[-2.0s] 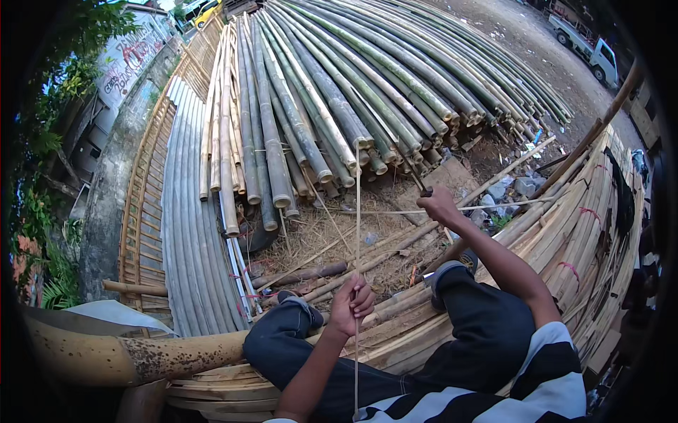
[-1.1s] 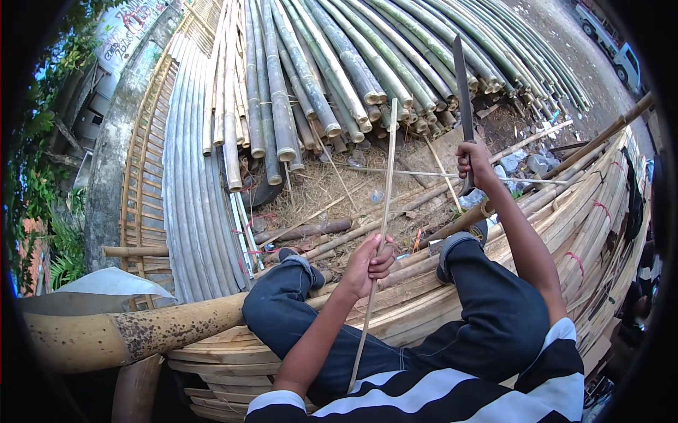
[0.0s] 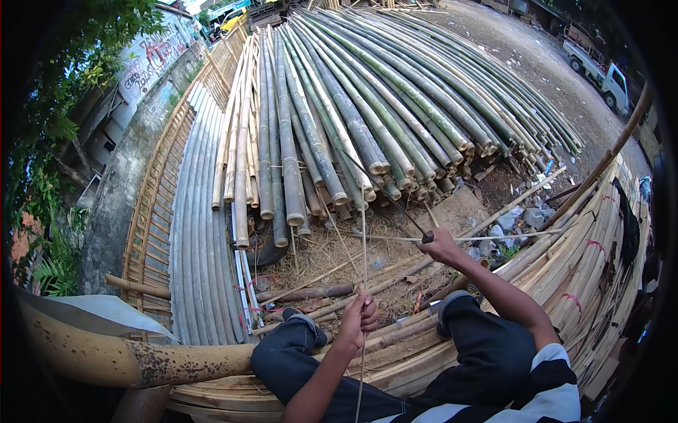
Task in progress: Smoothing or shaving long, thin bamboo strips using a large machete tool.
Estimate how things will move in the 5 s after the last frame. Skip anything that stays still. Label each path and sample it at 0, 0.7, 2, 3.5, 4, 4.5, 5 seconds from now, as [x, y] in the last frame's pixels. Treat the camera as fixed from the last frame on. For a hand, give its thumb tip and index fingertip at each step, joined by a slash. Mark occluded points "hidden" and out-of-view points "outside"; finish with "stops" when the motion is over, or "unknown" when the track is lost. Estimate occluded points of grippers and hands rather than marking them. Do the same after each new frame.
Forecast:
machete with dark handle: [390, 199] [393, 190] [370, 220] [409, 192] [360, 221] [420, 178] [324, 286]
thin bamboo strip: [364, 301] [362, 304] [353, 291] [354, 300] [361, 308] [377, 308] [368, 307]
left hand: [360, 290]/[367, 305] [359, 295]/[365, 310] [348, 288]/[354, 301] [350, 295]/[356, 308] [356, 285]/[363, 299] [372, 296]/[376, 311] [368, 295]/[375, 306]
right hand: [422, 248]/[430, 249] [411, 241]/[420, 248] [395, 247]/[409, 262] [427, 217]/[442, 232] [405, 263]/[411, 260] [431, 230]/[436, 239] [391, 284]/[395, 276]

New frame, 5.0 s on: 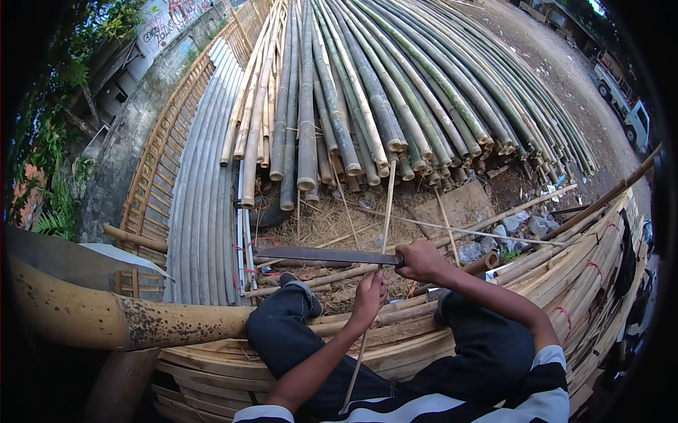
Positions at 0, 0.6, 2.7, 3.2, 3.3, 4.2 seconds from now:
machete with dark handle: [334, 255] [473, 171] [313, 246] [469, 171] [475, 184] [447, 145]
thin bamboo strip: [377, 283] [371, 281] [355, 295] [343, 298] [348, 289] [368, 299]
left hand: [379, 271]/[384, 283] [372, 260]/[385, 262] [353, 257]/[357, 264] [342, 251]/[346, 265] [345, 248]/[349, 262] [382, 277]/[373, 286]
right hand: [403, 263]/[408, 255] [473, 210]/[477, 214] [378, 259]/[387, 251] [458, 195]/[460, 199] [461, 200]/[464, 202] [452, 185]/[457, 187]

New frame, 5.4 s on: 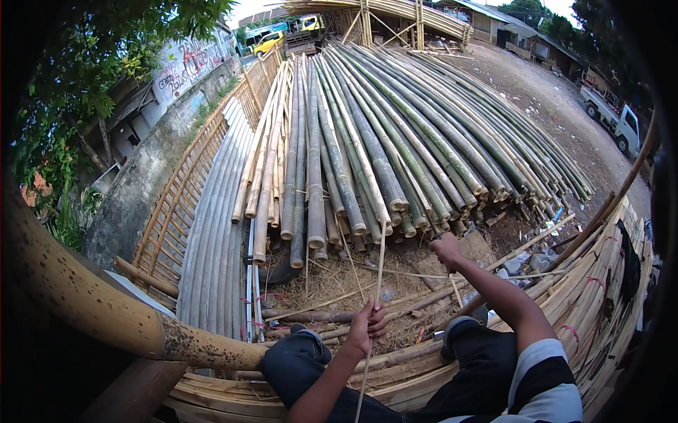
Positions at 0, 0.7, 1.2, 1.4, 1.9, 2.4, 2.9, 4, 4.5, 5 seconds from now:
machete with dark handle: [424, 208] [354, 254] [358, 254] [337, 291] [463, 200] [362, 266] [470, 212] [330, 308] [454, 223] [379, 226]
thin bamboo strip: [374, 317] [368, 316] [366, 314] [366, 315] [371, 321] [377, 336] [377, 335] [379, 331] [373, 325] [366, 330]
left hand: [371, 300]/[376, 312] [370, 301]/[368, 312] [380, 309]/[364, 313] [381, 314]/[363, 317] [382, 306]/[371, 314] [399, 312]/[383, 315] [393, 308]/[387, 319] [375, 311]/[380, 324] [373, 299]/[380, 311] [364, 292]/[370, 301]
right hand: [432, 247]/[437, 252] [398, 282]/[406, 274] [399, 290]/[408, 288] [395, 295]/[399, 287] [463, 237]/[468, 241] [415, 287]/[422, 282] [476, 241]/[480, 246] [398, 297]/[400, 292] [453, 238]/[455, 251] [410, 263]/[421, 270]

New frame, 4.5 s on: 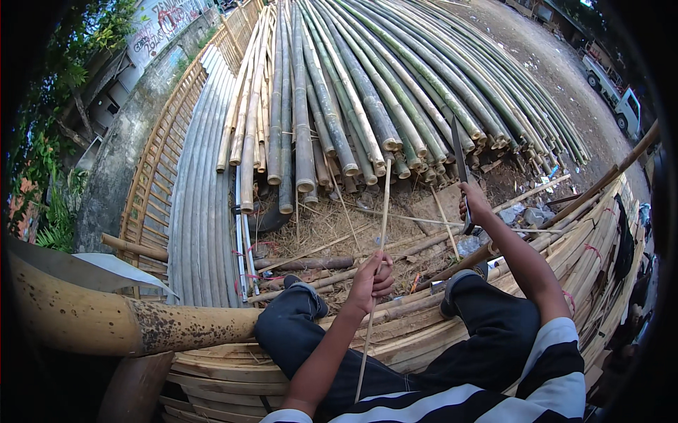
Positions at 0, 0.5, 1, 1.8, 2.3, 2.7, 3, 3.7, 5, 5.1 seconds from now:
machete with dark handle: [461, 167] [379, 166] [322, 263] [460, 152] [337, 251] [406, 169] [473, 160] [337, 262] [400, 196] [342, 237]
thin bamboo strip: [376, 280] [368, 285] [372, 291] [368, 286] [381, 291] [390, 302] [380, 290] [385, 297] [387, 287] [386, 287]
left hand: [376, 251]/[384, 264] [365, 243]/[372, 253] [374, 259]/[378, 267] [369, 250]/[376, 258] [387, 259]/[391, 268] [395, 277]/[399, 286] [382, 254]/[392, 261] [388, 266]/[390, 271] [387, 255]/[392, 263] [386, 256]/[391, 265]
right hand: [459, 183]/[461, 198] [415, 209]/[426, 217] [375, 263]/[398, 249] [472, 172]/[476, 195] [392, 256]/[413, 248] [428, 195]/[447, 202] [484, 176]/[485, 198] [389, 257]/[408, 247] [423, 211]/[435, 225] [399, 244]/[417, 241]

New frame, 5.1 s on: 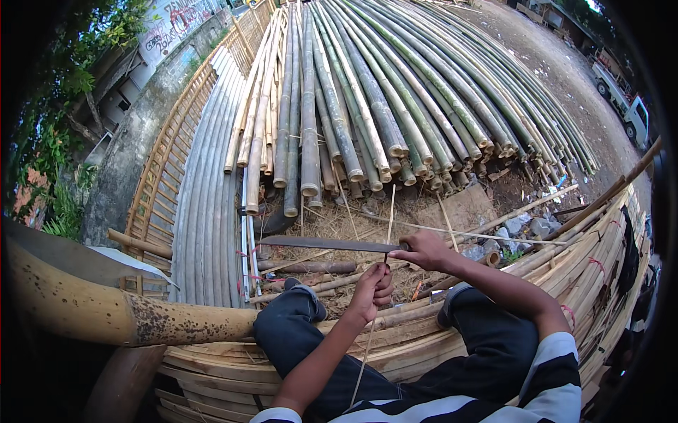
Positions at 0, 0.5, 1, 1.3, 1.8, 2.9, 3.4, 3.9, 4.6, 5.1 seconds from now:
machete with dark handle: [337, 244] [375, 206] [389, 197] [439, 182] [332, 265] [438, 173] [328, 267] [345, 243] [407, 164] [349, 232]
left hand: [380, 265]/[385, 274] [377, 269]/[381, 279] [379, 274]/[382, 284] [372, 261]/[377, 271] [376, 272]/[378, 280] [385, 273]/[389, 285] [368, 271]/[372, 280] [380, 274]/[382, 281] [370, 261]/[377, 272] [372, 273]/[376, 283]
right hand: [393, 253]/[413, 251] [413, 228]/[436, 230] [423, 219]/[446, 223] [457, 203]/[469, 217] [384, 277]/[401, 269] [448, 195]/[455, 217] [384, 276]/[403, 270] [394, 253]/[418, 247] [430, 224]/[439, 230] [405, 246]/[409, 240]

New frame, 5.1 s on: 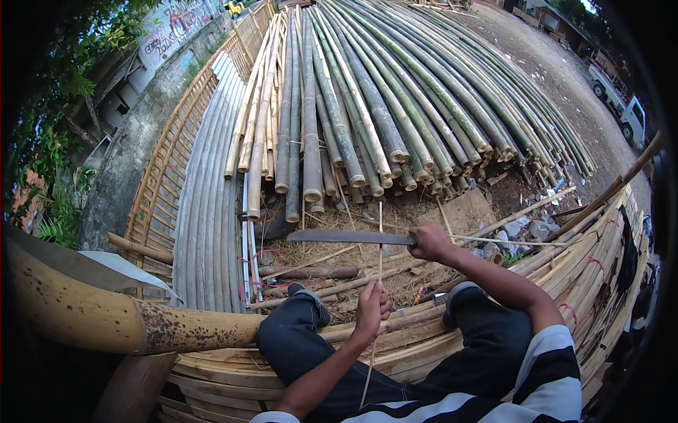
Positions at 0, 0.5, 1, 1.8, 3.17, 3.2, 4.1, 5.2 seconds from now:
machete with dark handle: [355, 237] [352, 266] [444, 175] [426, 177] [370, 233] [382, 211] [369, 221] [366, 236]
left hand: [379, 277]/[383, 286] [387, 281]/[387, 289] [383, 268]/[388, 279] [387, 273]/[390, 282] [391, 283]/[394, 292] [392, 284]/[395, 294] [388, 280]/[388, 288] [387, 277]/[391, 285]
right hand: [411, 250]/[414, 244] [416, 253]/[419, 246] [458, 220]/[463, 223] [456, 225]/[461, 226] [424, 248]/[430, 244] [432, 240]/[437, 238] [420, 247]/[425, 244] [420, 252]/[423, 246]

